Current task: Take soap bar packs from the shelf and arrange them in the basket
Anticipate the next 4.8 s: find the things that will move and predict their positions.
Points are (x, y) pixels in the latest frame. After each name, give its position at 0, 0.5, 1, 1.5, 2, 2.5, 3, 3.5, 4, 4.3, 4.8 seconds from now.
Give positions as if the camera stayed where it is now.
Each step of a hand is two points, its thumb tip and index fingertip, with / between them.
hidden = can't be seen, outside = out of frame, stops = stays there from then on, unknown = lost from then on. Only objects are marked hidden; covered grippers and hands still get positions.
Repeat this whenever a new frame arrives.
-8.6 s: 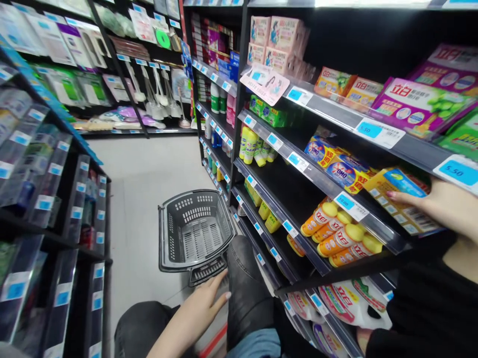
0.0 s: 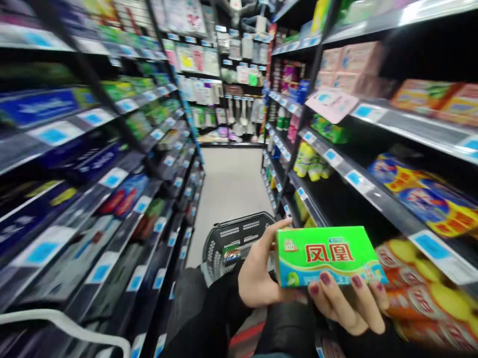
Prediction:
green, orange and blue soap pack: (329, 257) (226, 271) (236, 250) (230, 241) (245, 248) (239, 268) (238, 273) (239, 274) (240, 274) (239, 272) (237, 267)
gray plastic shopping basket: (238, 254) (238, 254) (238, 254) (238, 254) (238, 254) (248, 247) stops
left hand: (309, 315)/(292, 223) (212, 282)/(208, 253) (225, 267)/(216, 241) (218, 232)/(223, 234) (212, 257)/(202, 260) (211, 278)/(204, 279) stops
right hand: (313, 279)/(313, 275) (262, 280)/(262, 222) (255, 264)/(253, 230) (247, 231)/(245, 232) (253, 245)/(258, 249) (242, 268)/(247, 268) (241, 271)/(246, 274) (244, 270)/(247, 274) (247, 268)/(251, 274) (239, 274)/(252, 268) (232, 278)/(248, 263)

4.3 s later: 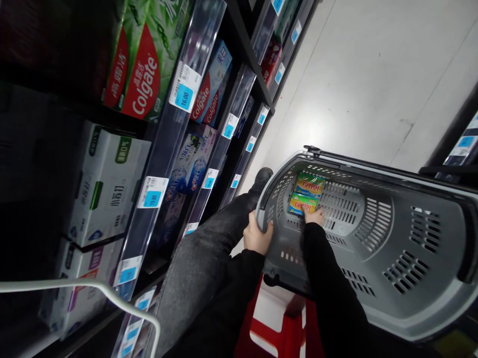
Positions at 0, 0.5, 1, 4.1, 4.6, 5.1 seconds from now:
left hand: (268, 222)/(259, 213) (268, 222)/(259, 213) (268, 222)/(259, 212) outside/(340, 338) unknown
right hand: (302, 205)/(320, 207) (291, 203)/(319, 203) (291, 202)/(319, 203) unknown

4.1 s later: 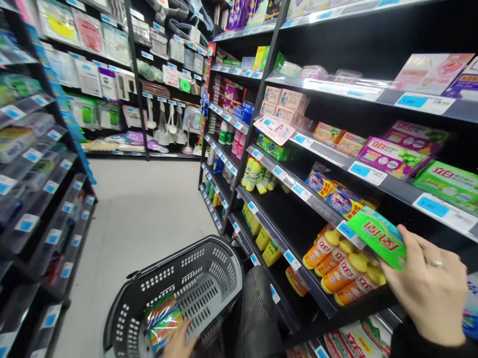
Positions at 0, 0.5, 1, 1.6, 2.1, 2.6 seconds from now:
green, orange and blue soap pack: (379, 237) (257, 272) (222, 307) (211, 282) (206, 280) (196, 297)
gray plastic shopping basket: (179, 303) (179, 303) (179, 303) (179, 303) (197, 297) (207, 293)
left hand: (194, 330)/(196, 321) (247, 303)/(231, 268) (196, 340)/(195, 310) (193, 297)/(194, 301) (130, 349)/outside outside
right hand: (382, 252)/(401, 223) (261, 266)/(253, 234) (248, 273)/(234, 253) (227, 263)/(216, 266) (206, 278)/(215, 264) (195, 293)/(201, 288)

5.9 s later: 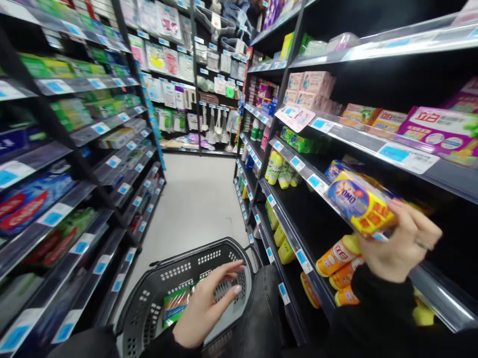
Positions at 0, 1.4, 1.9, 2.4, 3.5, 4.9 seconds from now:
green, orange and blue soap pack: hidden (208, 285) (208, 285) (208, 285) (208, 285) (210, 296)
blue and yellow OMO soap pack: (360, 204) (212, 276) (212, 307) (214, 317) stops
left hand: (239, 283)/(241, 261) (159, 283)/(145, 288) (94, 342)/outside (98, 338)/(59, 357) (97, 341)/(61, 356) (182, 316)/(175, 323)
right hand: (354, 215)/(384, 198) (215, 273)/(219, 271) (209, 308)/(217, 300) (218, 310)/(221, 308) (219, 301)/(224, 303) (219, 299)/(223, 294)

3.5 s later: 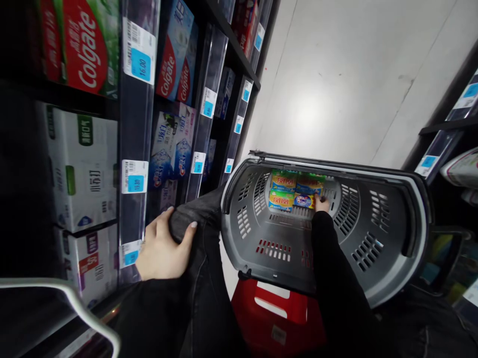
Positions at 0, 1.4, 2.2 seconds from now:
left hand: (191, 220)/(170, 207) (279, 182)/(274, 180) (275, 190)/(280, 194)

